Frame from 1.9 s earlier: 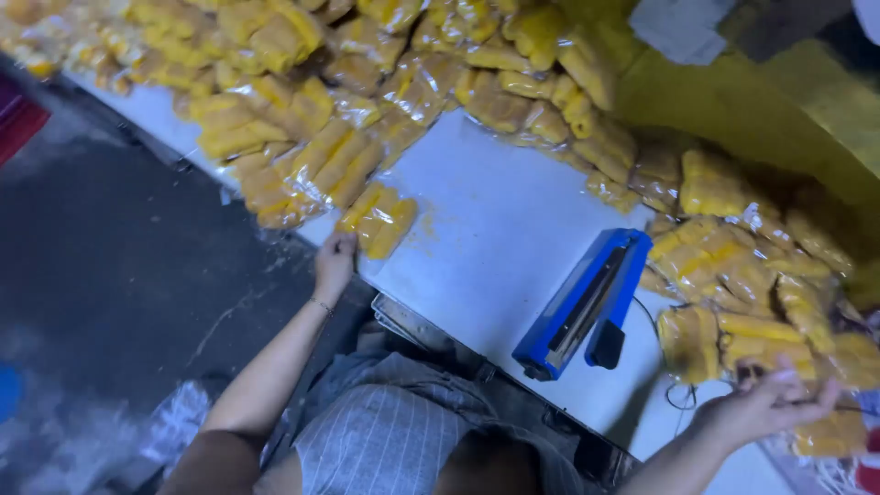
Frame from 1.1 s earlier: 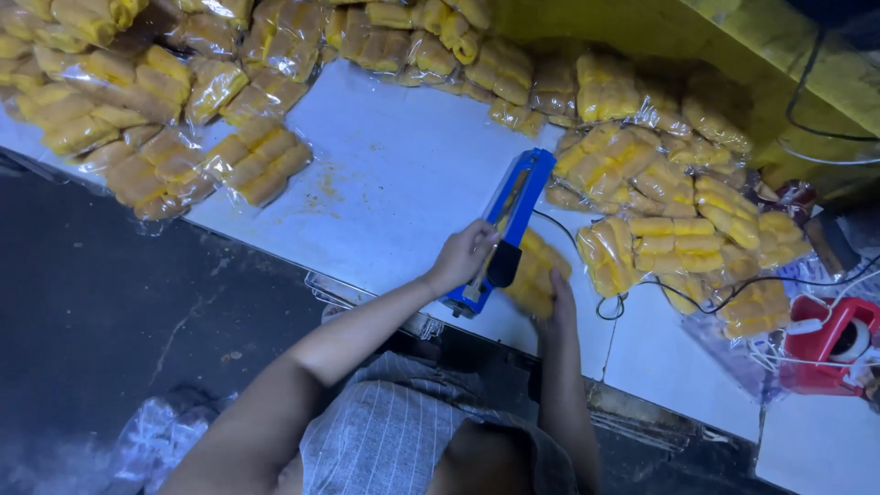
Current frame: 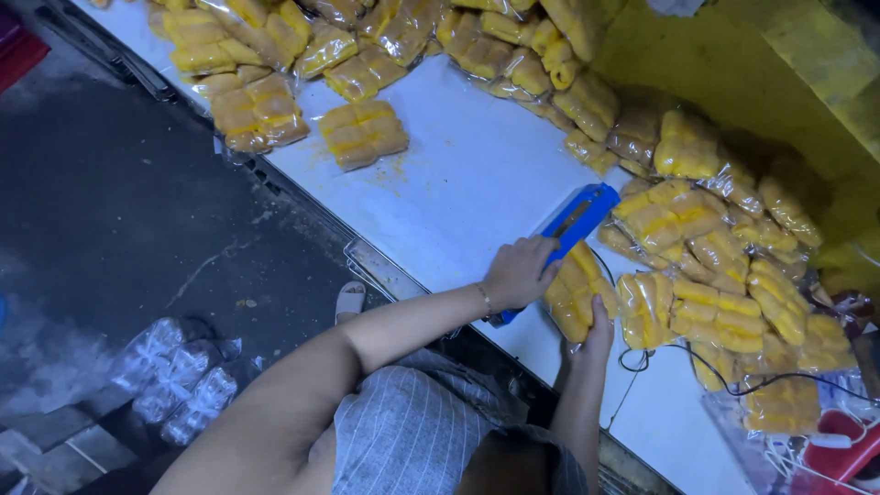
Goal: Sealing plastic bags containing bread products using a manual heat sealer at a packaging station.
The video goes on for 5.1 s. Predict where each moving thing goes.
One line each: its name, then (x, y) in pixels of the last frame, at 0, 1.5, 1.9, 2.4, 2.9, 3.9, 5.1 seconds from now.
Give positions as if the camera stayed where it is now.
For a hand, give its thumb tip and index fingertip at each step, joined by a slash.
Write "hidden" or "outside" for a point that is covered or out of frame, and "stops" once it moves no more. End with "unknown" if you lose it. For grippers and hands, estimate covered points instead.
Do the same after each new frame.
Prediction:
bag of yellow bread rolls: (579, 292) (773, 296) stops
bag of yellow bread rolls: (363, 133) (577, 291) (570, 289) (580, 287) (793, 313) (830, 311) (830, 311)
bag of yellow bread rolls: (257, 113) (257, 113) (257, 113) (257, 113) (254, 97) (455, 297) (577, 288)
left hand: (558, 264)/(558, 248) (544, 257)/(542, 264) (553, 253)/(541, 223) (556, 257)/(560, 228) (330, 118)/(336, 111) (453, 270)/(458, 271) (561, 259)/(557, 240)
right hand: (598, 282)/(594, 282) (605, 283)/(597, 279) (602, 281)/(596, 277) (603, 286)/(595, 279) (769, 374)/(751, 360) (446, 307)/(478, 283) (612, 290)/(619, 291)

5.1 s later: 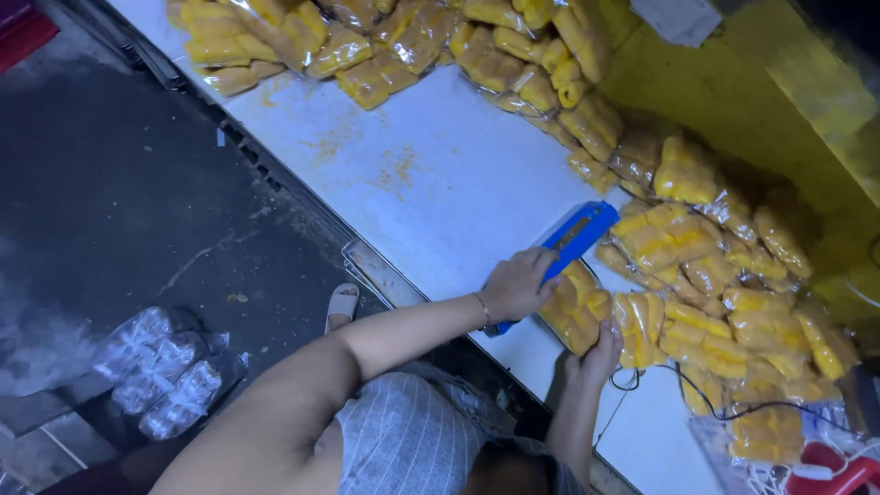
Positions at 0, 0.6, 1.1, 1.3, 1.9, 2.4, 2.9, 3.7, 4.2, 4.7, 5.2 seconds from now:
bag of yellow bread rolls: (575, 307) (590, 358) (699, 365) (752, 315) stops
bag of yellow bread rolls: (375, 78) (375, 78) (380, 85) (386, 105) (440, 286) (402, 325) (428, 334) (582, 317) (579, 313) (746, 301) (755, 257)
bag of yellow bread rolls: hidden hidden hidden hidden hidden hidden (423, 124) (423, 124) (423, 124) (422, 118) (443, 212)
left hand: (561, 277)/(558, 258) (376, 124)/(375, 122) (367, 99)/(364, 106) (350, 112)/(349, 114) (437, 248)/(430, 249) (408, 292)/(391, 277) (429, 298)/(425, 297) (557, 273)/(559, 250) (556, 278)/(561, 264) (435, 171)/(447, 146) (459, 141)/(467, 161)
right hand: (609, 312)/(616, 313) (614, 379)/(613, 365) (725, 400)/(723, 378) (658, 349)/(650, 350) (454, 301)/(503, 251) (444, 296)/(458, 292) (453, 329)/(459, 311) (604, 311)/(609, 310) (607, 310)/(606, 306) (729, 342)/(737, 363) (482, 266)/(467, 256)

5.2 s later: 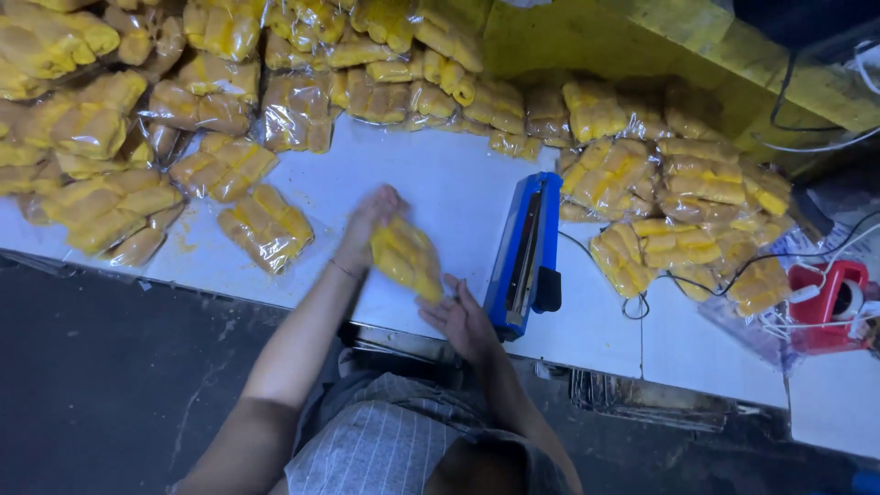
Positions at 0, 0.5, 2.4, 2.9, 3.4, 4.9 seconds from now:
bag of yellow bread rolls: (407, 258) (528, 320) (582, 158) stops
bag of yellow bread rolls: (267, 228) (267, 228) (297, 224) (468, 335) (565, 278) (642, 133)
left hand: (382, 181)/(398, 193) (492, 280)/(485, 290) (262, 187)/(267, 194) (414, 277)/(432, 291) (527, 228)/(526, 230) (370, 104)/(375, 112)
right hand: (465, 282)/(446, 276) (546, 305)/(549, 299) (434, 302)/(435, 284) (479, 315)/(490, 304) (580, 263)/(586, 258) (566, 319)/(543, 317)

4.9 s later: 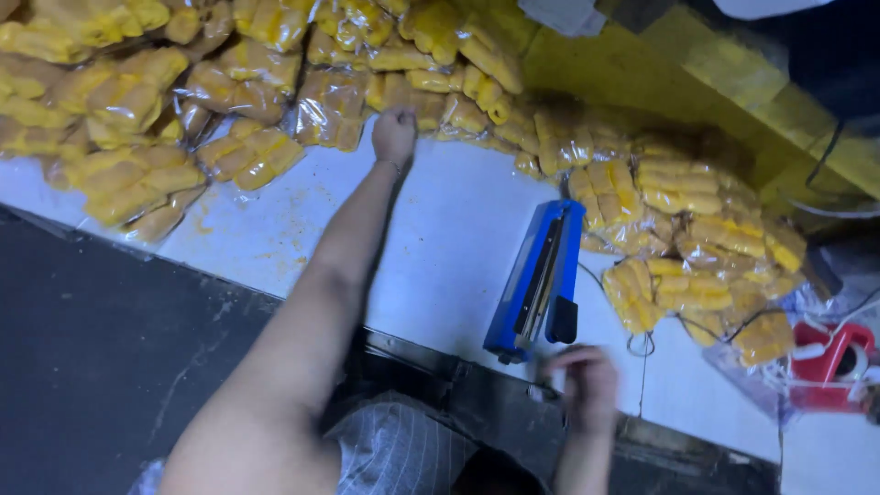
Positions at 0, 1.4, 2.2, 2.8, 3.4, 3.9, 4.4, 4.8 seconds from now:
blue heat sealer: (536, 279) (552, 271) (540, 270) (540, 270) (540, 270) (540, 270) (548, 266) (537, 277)
bag of golden-brown bread rolls: (408, 103) (572, 298) (734, 211) hidden hidden hidden hidden hidden
bag of golden-brown bread rolls: (331, 107) (331, 107) (331, 107) (340, 122) (479, 351) (587, 305) (579, 306) (582, 311)
left hand: (408, 110)/(412, 118) (553, 284)/(533, 255) (357, 162)/(355, 167) (339, 128)/(339, 138) (428, 276)/(447, 295) (552, 256)/(543, 252) (559, 283)/(548, 262) (546, 268)/(548, 246)
right hand: (590, 359)/(564, 353) (592, 280)/(595, 274) (751, 276)/(772, 287) (517, 361)/(511, 345) (503, 346)/(498, 324) (608, 286)/(606, 286) (592, 288)/(589, 288) (608, 295)/(598, 282)

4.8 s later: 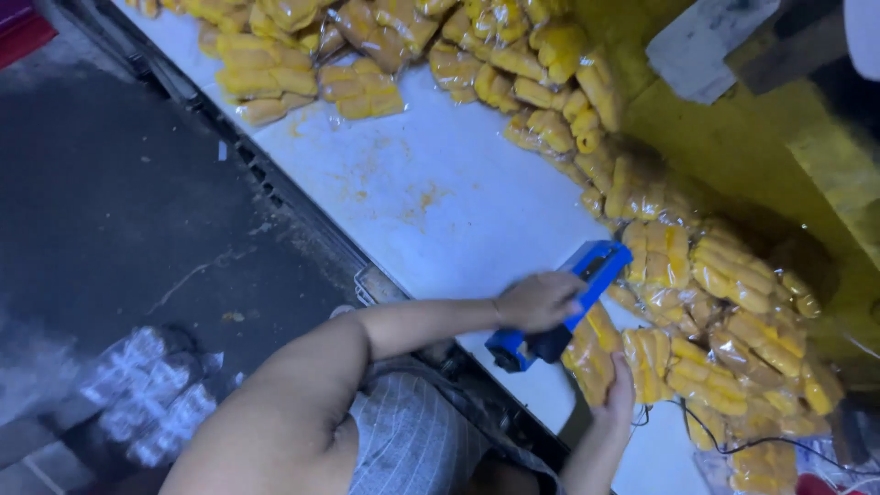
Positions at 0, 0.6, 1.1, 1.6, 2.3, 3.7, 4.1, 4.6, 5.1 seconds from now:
bag of golden-brown bread rolls: (591, 353) (800, 315) stops
bag of yellow bread rolls: (360, 89) (429, 106) (499, 311) (587, 353) (588, 333) (739, 221) stops
bag of yellow bread rolls: (265, 67) (265, 67) (265, 67) (265, 67) (265, 67) (449, 259) (476, 347) (587, 337) (596, 342)
left hand: (574, 295)/(583, 278) (435, 146)/(435, 141) (485, 312)/(490, 296) (550, 292)/(542, 301) (571, 303)/(565, 287) (416, 240)/(415, 248) (463, 311)/(464, 310) (576, 277)/(568, 276) (568, 316)/(562, 295)
right hand: (623, 348)/(617, 334) (488, 339)/(482, 311) (469, 318)/(491, 303) (595, 343)/(601, 341) (603, 324)/(610, 324) (498, 298)/(487, 286) (506, 363)/(510, 342) (617, 343)/(607, 328) (614, 336)/(604, 326)

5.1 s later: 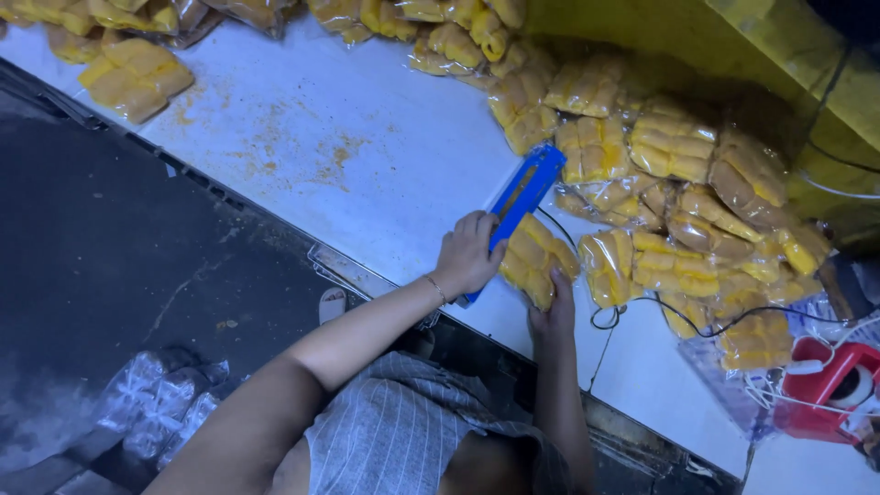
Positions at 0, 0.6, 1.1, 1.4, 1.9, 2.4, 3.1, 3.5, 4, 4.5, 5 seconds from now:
bag of yellow bread rolls: (538, 261) (540, 280) (583, 254) (597, 198) (628, 159) (611, 221) (574, 216) (533, 200) (489, 181) (485, 162) (533, 96)
bag of yellow bread rolls: (136, 78) (136, 78) (138, 70) (239, 146) (402, 224) (406, 217) (406, 217) (406, 217) (406, 217) (406, 217) (414, 231)
left hand: (505, 242)/(498, 223) (479, 201)/(482, 188) (144, 103)/(144, 120) (202, 105)/(206, 114) (375, 181)/(370, 179) (543, 271)/(547, 273) (460, 268)/(478, 268) (393, 241)/(407, 249) (351, 211)/(364, 221) (359, 191)/(362, 200) (387, 194)/(374, 209)
right hand: (555, 251)/(550, 244) (540, 306)/(582, 272) (640, 295)/(653, 268) (655, 224)/(651, 206) (676, 183)/(669, 154) (640, 243)/(624, 216) (594, 232)/(578, 207) (555, 224)/(542, 202) (513, 188)/(500, 166) (508, 165)/(491, 145) (465, 191)/(469, 176)

